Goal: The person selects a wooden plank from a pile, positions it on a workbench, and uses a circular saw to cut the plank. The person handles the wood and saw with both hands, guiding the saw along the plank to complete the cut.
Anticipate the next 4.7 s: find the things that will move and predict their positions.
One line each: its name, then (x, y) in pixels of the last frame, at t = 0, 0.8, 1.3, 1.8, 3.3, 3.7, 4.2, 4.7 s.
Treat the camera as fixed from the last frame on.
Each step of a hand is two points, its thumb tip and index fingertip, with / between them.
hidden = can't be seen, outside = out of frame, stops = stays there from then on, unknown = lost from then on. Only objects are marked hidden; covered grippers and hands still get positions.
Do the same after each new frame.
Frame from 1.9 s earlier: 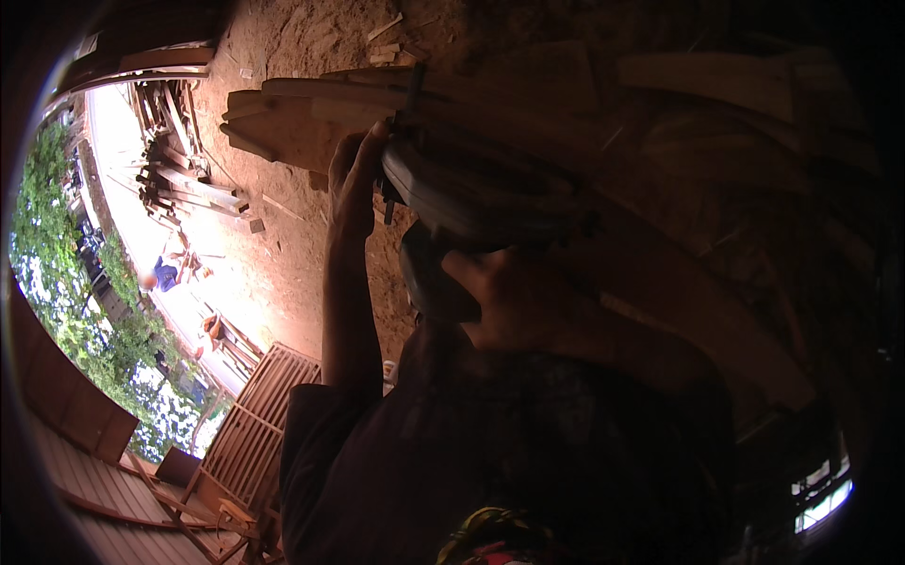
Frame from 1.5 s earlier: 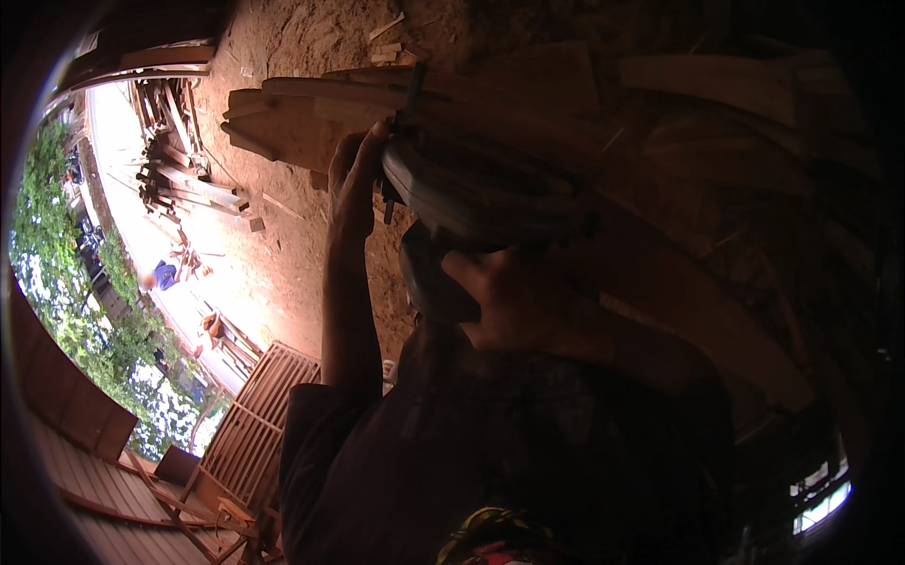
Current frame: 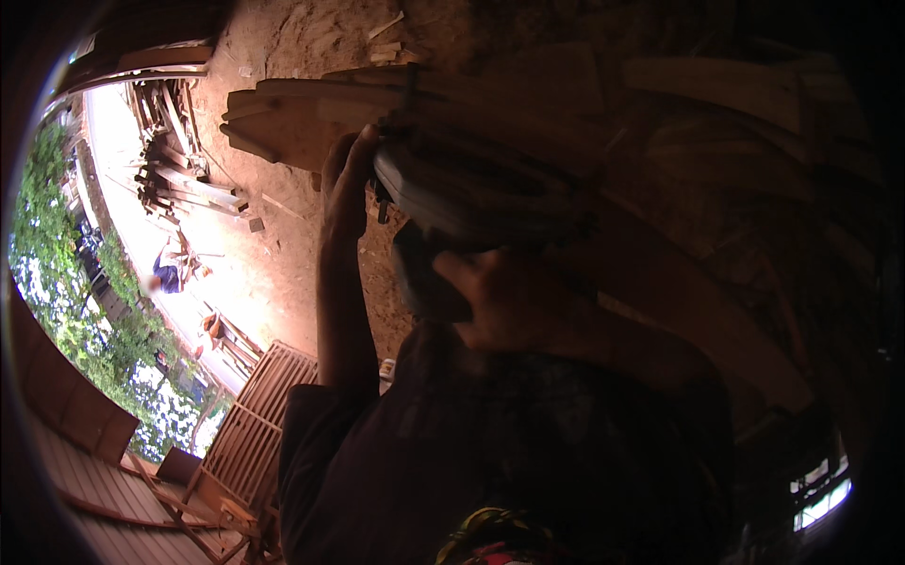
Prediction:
grey circular saw: (457, 209) (444, 206) (439, 201) (442, 195) (444, 188) (440, 189) stops
left hand: (363, 129)/(378, 140) (349, 130)/(368, 135) (347, 147)/(360, 133) (399, 149)/(381, 125) (393, 148)/(381, 123) (391, 147)/(378, 123) stops
right hand: (460, 319)/(454, 279) (446, 316)/(437, 273) (437, 310)/(427, 261) (446, 281)/(443, 251) (455, 281)/(447, 249) (449, 276)/(443, 247) (451, 279)/(446, 249) (443, 274)/(435, 245)

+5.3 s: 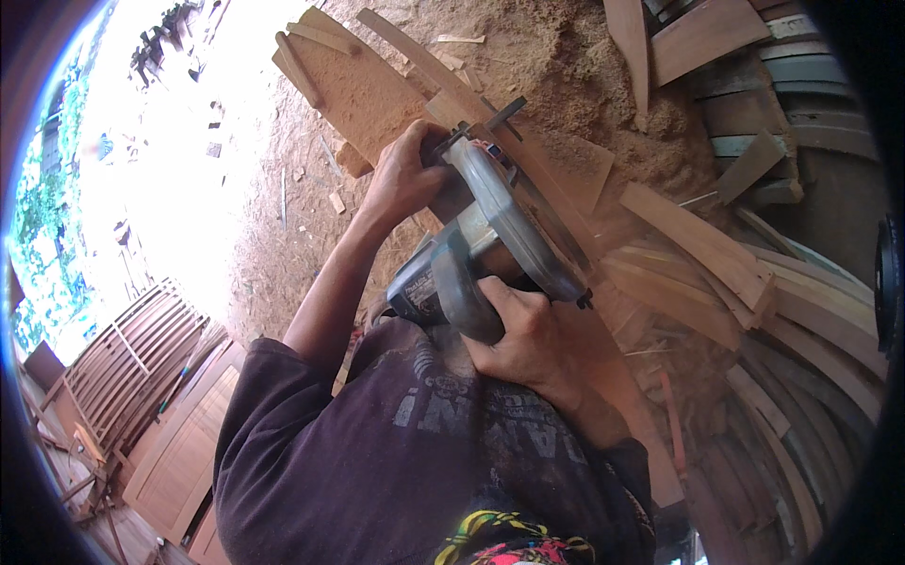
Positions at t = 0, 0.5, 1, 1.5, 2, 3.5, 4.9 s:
grey circular saw: (484, 237) (480, 232) (476, 229) (473, 225) (470, 222) (455, 212) (444, 203)
left hand: (445, 165)/(443, 137) (436, 164)/(438, 133) (439, 158)/(437, 131) (437, 155)/(434, 128) (433, 152)/(430, 125) (415, 145)/(422, 112) (407, 136)/(414, 105)
right hand: (465, 322)/(476, 294) (463, 317)/(472, 289) (459, 315)/(469, 285) (457, 310)/(465, 281) (452, 307)/(461, 279) (433, 296)/(443, 266) (419, 297)/(428, 251)

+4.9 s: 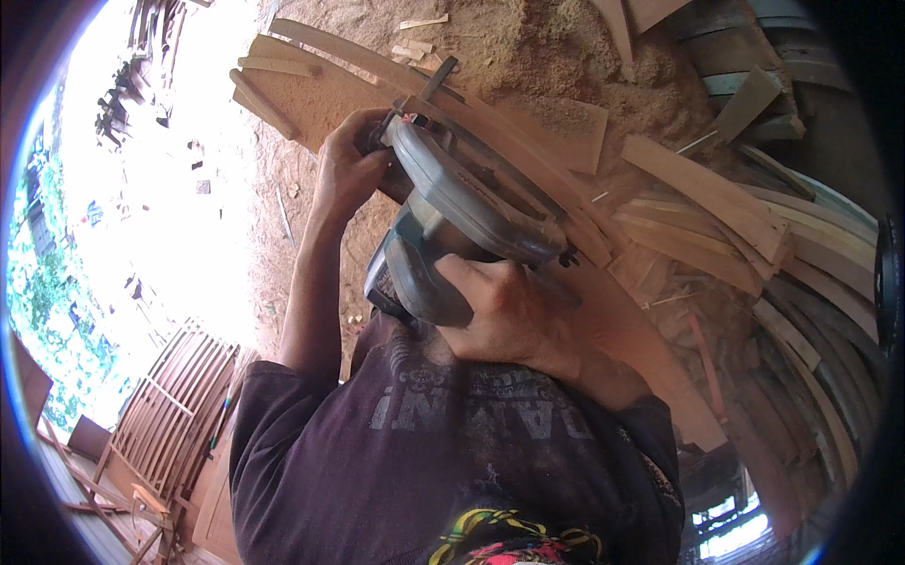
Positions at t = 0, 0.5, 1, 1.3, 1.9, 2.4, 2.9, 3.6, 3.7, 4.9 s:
grey circular saw: (444, 215) (441, 213) (438, 209) (435, 207) (432, 203) (428, 201) (423, 198) (416, 201) (417, 201) (320, 140)
long narrow wooden plank: (468, 117) (468, 117) (468, 117) (468, 117) (468, 117) (468, 117) (468, 117) (468, 117) (468, 117) (420, 87)
left hand: (390, 150)/(389, 114) (388, 147)/(387, 113) (382, 147)/(386, 111) (380, 146)/(384, 109) (373, 144)/(377, 107) (366, 144)/(375, 106) (363, 140)/(371, 103) (362, 136)/(365, 105) (362, 137)/(365, 106) (261, 102)/(270, 73)
right hand: (439, 318)/(438, 273) (435, 315)/(433, 269) (432, 312)/(431, 268) (430, 301)/(438, 275) (427, 295)/(430, 272) (421, 297)/(422, 265) (415, 292)/(418, 265) (406, 304)/(404, 255) (406, 305)/(403, 256) (302, 238)/(306, 202)

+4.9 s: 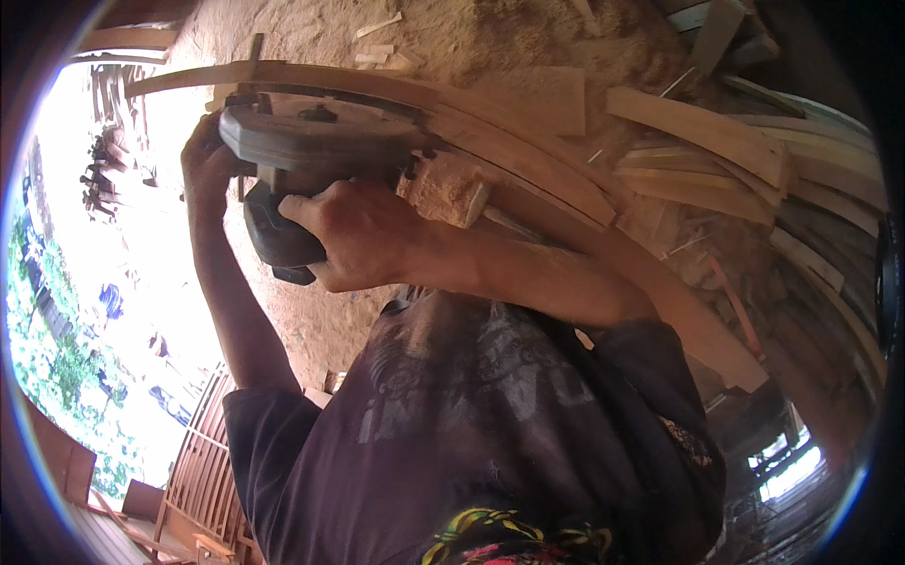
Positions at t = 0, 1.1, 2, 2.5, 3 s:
grey circular saw: (301, 162) (447, 360) (430, 359) stops
long narrow wooden plank: (382, 88) (372, 404) (388, 381) stops
left hand: (236, 141)/(238, 112) (406, 352)/(386, 341) (431, 357)/(431, 345) (448, 367)/(441, 335) (449, 369)/(441, 333)
right hand: (305, 261)/(301, 226) (478, 395)/(458, 387) (435, 382)/(421, 373) (433, 376)/(418, 368) (436, 376)/(419, 366)

